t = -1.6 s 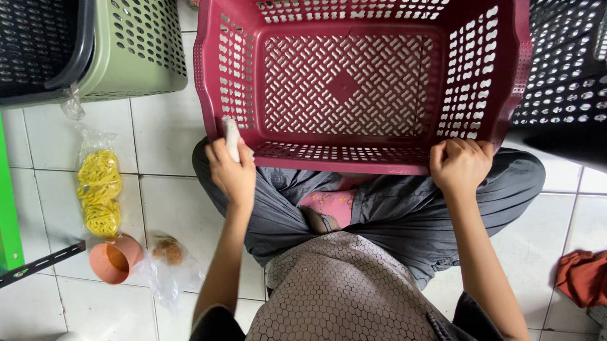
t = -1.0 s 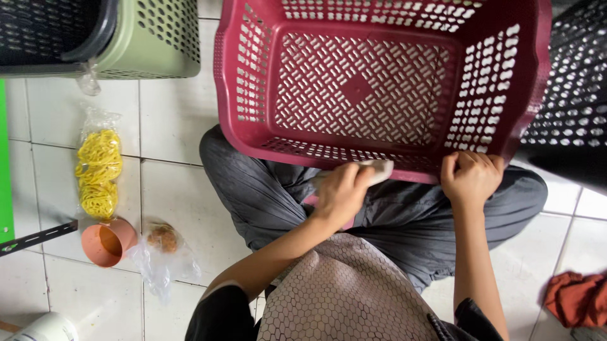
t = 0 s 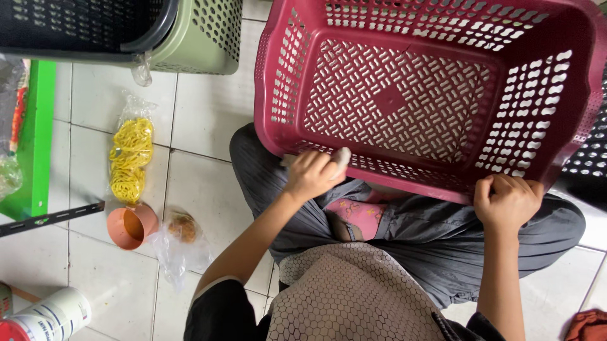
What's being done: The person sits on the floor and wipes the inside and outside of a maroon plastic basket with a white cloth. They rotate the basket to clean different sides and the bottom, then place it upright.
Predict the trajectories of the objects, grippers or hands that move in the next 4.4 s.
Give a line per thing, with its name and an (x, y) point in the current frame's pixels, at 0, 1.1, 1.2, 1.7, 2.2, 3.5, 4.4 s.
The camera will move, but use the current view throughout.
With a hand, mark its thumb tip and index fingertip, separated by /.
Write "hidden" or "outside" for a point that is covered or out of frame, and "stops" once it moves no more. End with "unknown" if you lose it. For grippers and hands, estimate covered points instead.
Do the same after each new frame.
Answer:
maroon plastic basket: (403, 90) (397, 103) (398, 102) (399, 100) (400, 101) (395, 111) (397, 99)
white cloth: (337, 159) (272, 154) (266, 146) (263, 141) (259, 136) (276, 172) (327, 173)
left hand: (344, 160)/(345, 150) (280, 147)/(269, 153) (271, 142)/(261, 149) (233, 73)/(238, 78) (266, 128)/(258, 136) (282, 169)/(272, 167) (272, 117)/(253, 106)
right hand: (492, 179)/(490, 194) (296, 180)/(309, 159) (294, 178)/(307, 163) (295, 174)/(310, 165) (295, 175)/(311, 168) (295, 182)/(307, 175) (290, 182)/(289, 154)

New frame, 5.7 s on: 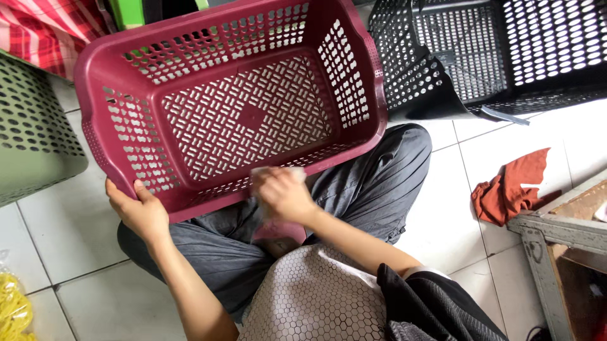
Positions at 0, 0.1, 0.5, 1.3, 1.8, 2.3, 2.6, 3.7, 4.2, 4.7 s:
maroon plastic basket: (242, 106) (240, 104) (242, 104) (248, 109) (246, 113) (249, 115) stops
white cloth: (278, 176) (313, 165) (370, 126) (288, 181) (357, 162) (366, 158) (292, 182) (260, 186) (347, 165) (284, 183)
right hand: (268, 198)/(260, 183) (299, 179)/(298, 169) (381, 105)/(385, 88) (290, 193)/(293, 190) (374, 155)/(378, 153) (376, 156)/(380, 152) (277, 201)/(278, 187) (245, 205)/(245, 193) (327, 176)/(331, 166) (269, 197)/(272, 186)

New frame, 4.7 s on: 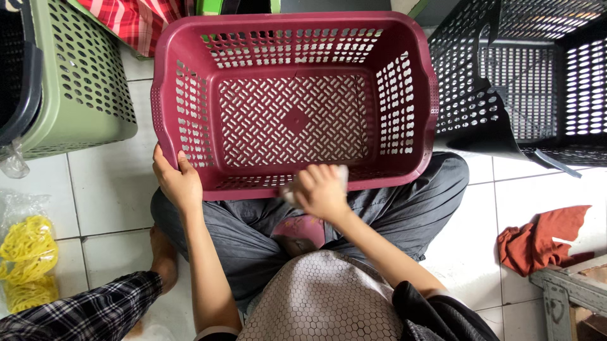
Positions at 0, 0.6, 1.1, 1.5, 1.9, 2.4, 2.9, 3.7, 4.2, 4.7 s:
maroon plastic basket: (295, 110) (294, 109) (296, 114) (294, 107) (294, 104) (291, 106) (296, 109) (293, 109) (296, 106) (311, 115)
white cloth: (317, 180) (343, 175) (263, 182) (370, 179) (389, 169) (416, 118) (416, 162) (276, 182) (246, 179) (304, 182)
left hand: (182, 153)/(160, 143) (182, 152)/(158, 144) (163, 154)/(162, 146) (162, 152)/(160, 143) (160, 154)/(158, 144) (158, 155)/(156, 148) (171, 148)/(158, 145) (162, 150)/(163, 146) (154, 157)/(163, 152) (288, 132)/(270, 132)
right hand: (299, 190)/(305, 180) (304, 190)/(312, 174) (216, 200)/(223, 187) (371, 176)/(378, 165) (397, 162)/(402, 159) (436, 104)/(446, 96) (428, 157)/(438, 142) (242, 206)/(243, 195) (195, 200)/(192, 186) (268, 212)/(274, 201)

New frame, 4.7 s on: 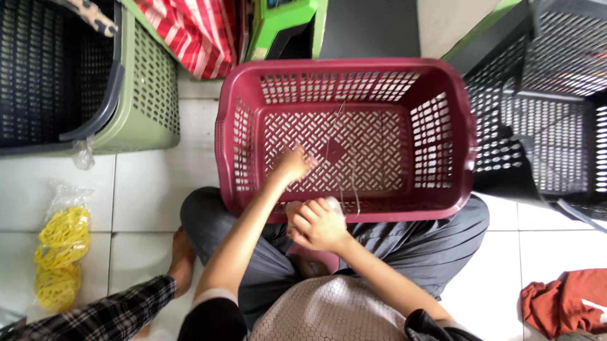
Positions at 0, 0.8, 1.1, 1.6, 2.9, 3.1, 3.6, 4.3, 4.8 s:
maroon plastic basket: (341, 143) (341, 169) (341, 169) (341, 169) (323, 140) (322, 136) (321, 135) (329, 131) (337, 133)
white cloth: (327, 206) (347, 236) (282, 244) (240, 263) (346, 204) (365, 204) (279, 200) (391, 198) (415, 197)
thin translucent plastic strip: (346, 142) (357, 73) (177, 78) (62, 104) hidden hidden hidden hidden hidden
left hand: (316, 160)/(299, 158) (273, 137)/(276, 140) (33, 130)/(60, 134) outside (233, 137)/(212, 117) (232, 134)/(212, 115) (232, 134)/(211, 115) (234, 133)/(214, 114) (318, 163)/(313, 154)
right hand: (291, 230)/(297, 221) (340, 196)/(349, 201) (274, 196)/(291, 205) (220, 223)/(228, 206) (336, 227)/(323, 212) (360, 217)/(358, 200) (249, 222)/(236, 206) (384, 210)/(386, 192) (409, 202)/(417, 190)

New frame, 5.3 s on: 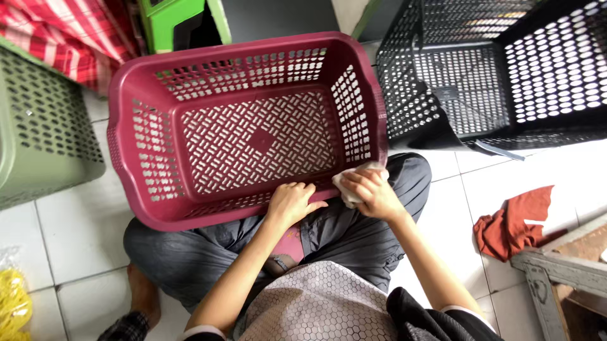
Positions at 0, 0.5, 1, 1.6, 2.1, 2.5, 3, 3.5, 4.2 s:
white cloth: (353, 182) (394, 138) (346, 49) (373, 88) (375, 154) (333, 237) (268, 187) (109, 94) (128, 70)
left hand: (326, 205)/(308, 190) (329, 201)/(309, 192) (327, 199)/(306, 191) (325, 203)/(305, 188) (328, 199)/(305, 189) (334, 192)/(321, 176) (274, 203)/(263, 170) (113, 85)/(69, 78) (134, 82)/(111, 57)
right hand: (355, 195)/(345, 177) (404, 127)/(406, 113) (343, 59)/(341, 36) (374, 94)/(377, 77) (373, 164)/(381, 145) (333, 207)/(324, 211) (287, 183)/(270, 159) (223, 223)/(243, 209) (224, 222)/(246, 206)

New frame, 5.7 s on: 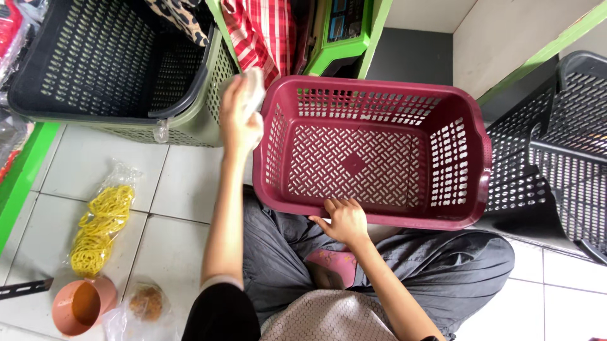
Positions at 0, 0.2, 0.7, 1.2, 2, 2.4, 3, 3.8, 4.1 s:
maroon plastic basket: (363, 156) (366, 157) (363, 151) (364, 151) (363, 150) (366, 156) (351, 149) (352, 147) (355, 144)
white cloth: (250, 95) (272, 107) (286, 196) (291, 113) (282, 142) (293, 190) (276, 126) (292, 137) (307, 134)
left hand: (259, 110)/(255, 84) (281, 119)/(280, 103) (298, 202)/(290, 201) (305, 125)/(309, 111) (300, 148)/(289, 136) (296, 189)/(290, 181) (297, 124)/(295, 116) (305, 128)/(294, 124) (327, 131)/(311, 123)
right hand: (310, 218)/(329, 209) (310, 217)/(330, 210) (308, 215)/(328, 209) (309, 216)/(329, 209) (310, 216)/(331, 212) (309, 221)/(330, 213) (402, 187)/(409, 199) (390, 190)/(399, 203) (392, 189)/(400, 200)

